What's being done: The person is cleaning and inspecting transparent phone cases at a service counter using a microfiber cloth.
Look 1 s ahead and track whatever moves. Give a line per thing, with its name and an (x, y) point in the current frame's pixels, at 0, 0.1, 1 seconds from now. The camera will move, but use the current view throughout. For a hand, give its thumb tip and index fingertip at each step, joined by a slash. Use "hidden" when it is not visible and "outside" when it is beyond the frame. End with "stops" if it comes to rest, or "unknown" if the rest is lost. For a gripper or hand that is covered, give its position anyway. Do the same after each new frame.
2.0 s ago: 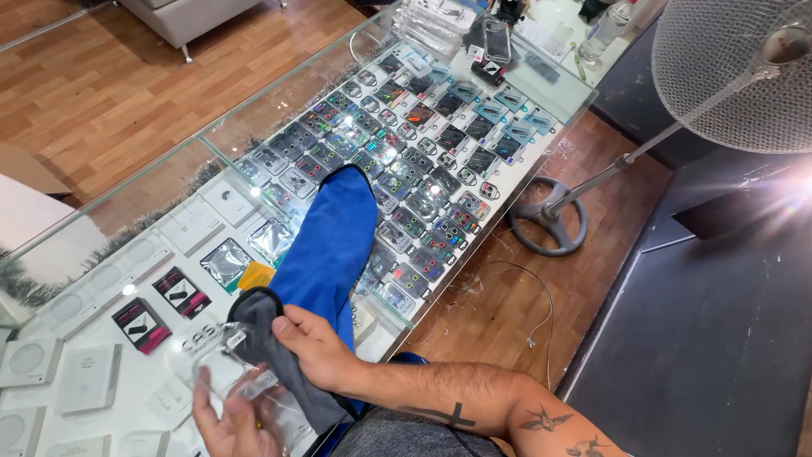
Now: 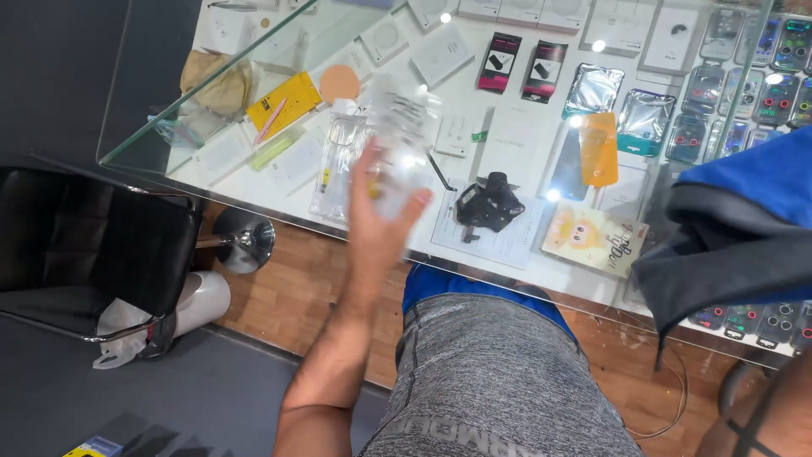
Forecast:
clear phone case in transparent packaging: (401, 145) (363, 144) (351, 161)
blue and gray microfiber cloth: hidden (725, 231) (738, 220)
left hand: (428, 192)/(376, 142) (395, 179)/(333, 133) (337, 157)/(316, 134)

